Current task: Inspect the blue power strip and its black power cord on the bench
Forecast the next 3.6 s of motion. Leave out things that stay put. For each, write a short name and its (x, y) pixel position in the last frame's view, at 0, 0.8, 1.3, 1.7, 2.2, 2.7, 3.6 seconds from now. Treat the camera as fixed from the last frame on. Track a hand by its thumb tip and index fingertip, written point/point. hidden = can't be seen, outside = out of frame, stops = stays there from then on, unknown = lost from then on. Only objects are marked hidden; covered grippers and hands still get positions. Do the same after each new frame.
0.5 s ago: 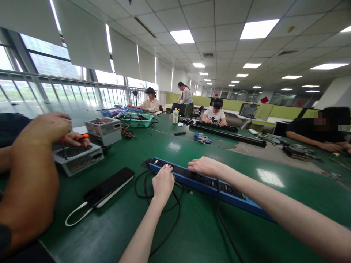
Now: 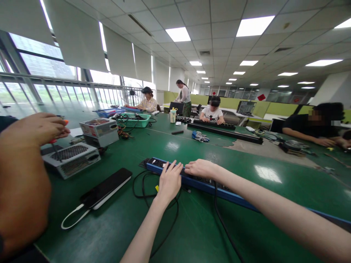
black power cord with plug: (217, 210) (218, 208) (220, 210) (220, 209) (220, 208) (221, 206) (261, 221)
left hand: (178, 174)/(183, 166) (183, 176)/(187, 168) (183, 176)/(188, 169) (184, 176)/(189, 168) (183, 176)/(188, 168) (184, 176)/(189, 168) (190, 180)/(194, 171)
right hand: (190, 173)/(189, 173) (190, 172)/(188, 172) (191, 172)/(190, 172) (191, 172)/(191, 173) (191, 172)/(191, 173) (194, 165)/(193, 166) (231, 176)/(230, 172)

